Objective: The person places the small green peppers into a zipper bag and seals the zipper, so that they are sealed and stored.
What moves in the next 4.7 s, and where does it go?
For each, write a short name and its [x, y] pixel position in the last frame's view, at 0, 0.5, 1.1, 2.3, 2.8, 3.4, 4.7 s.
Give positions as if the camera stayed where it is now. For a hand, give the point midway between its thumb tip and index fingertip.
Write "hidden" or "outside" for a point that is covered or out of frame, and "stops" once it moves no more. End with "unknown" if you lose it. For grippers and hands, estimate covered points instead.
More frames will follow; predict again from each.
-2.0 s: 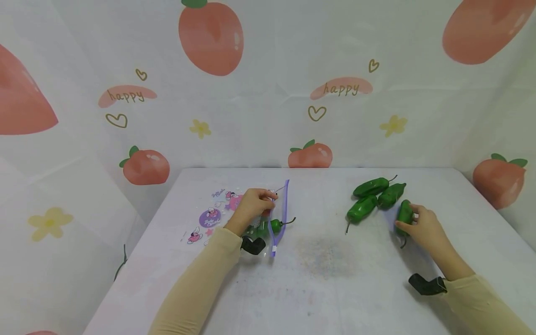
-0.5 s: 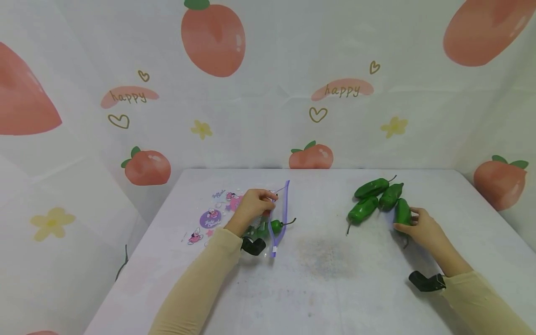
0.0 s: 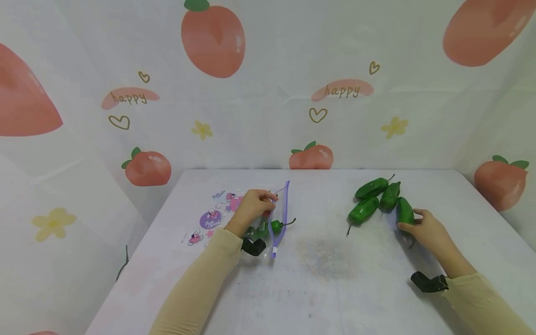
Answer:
long green pepper: [405, 214] [407, 211] [408, 210] [402, 198] [392, 194] [379, 193] [352, 201]
right hand: [410, 218] [416, 219] [423, 218] [412, 205] [402, 202] [389, 200] [363, 209]

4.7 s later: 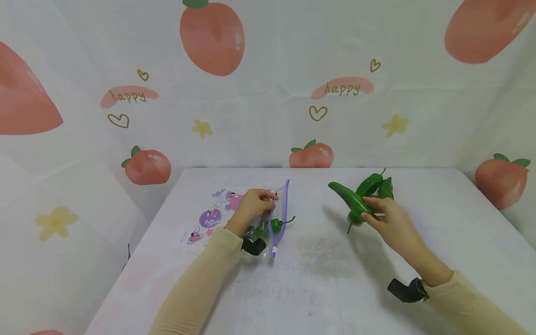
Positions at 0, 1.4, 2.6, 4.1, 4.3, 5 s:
long green pepper: [352, 200] [316, 227] [303, 232] [292, 231] [291, 231] [288, 230]
right hand: [363, 208] [325, 234] [312, 238] [300, 235] stops

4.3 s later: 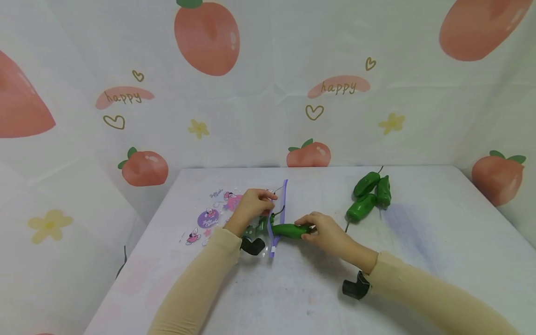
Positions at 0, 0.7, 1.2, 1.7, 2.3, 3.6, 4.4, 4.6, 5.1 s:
long green pepper: [289, 231] [285, 230] [283, 230] [279, 230] [277, 229] [272, 230] [269, 231] stops
right hand: [297, 232] [296, 232] [293, 233] [290, 230] [287, 232] [284, 229] [279, 229] stops

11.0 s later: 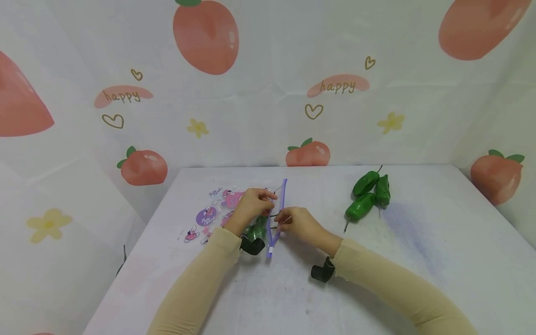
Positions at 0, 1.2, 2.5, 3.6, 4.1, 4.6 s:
right hand: [275, 227] [300, 199] [329, 189] [350, 186] [360, 183] [366, 183]

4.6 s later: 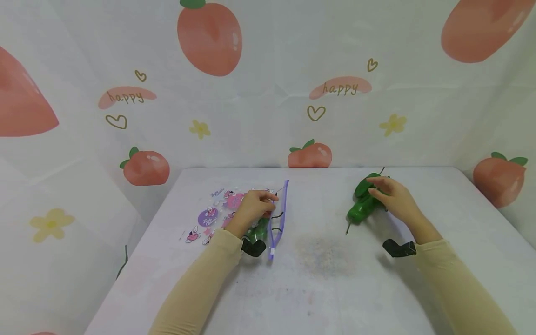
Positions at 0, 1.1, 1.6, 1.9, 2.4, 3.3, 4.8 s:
right hand: [368, 184] [386, 186] [391, 188] [392, 190] [389, 192] [388, 196] [400, 194]

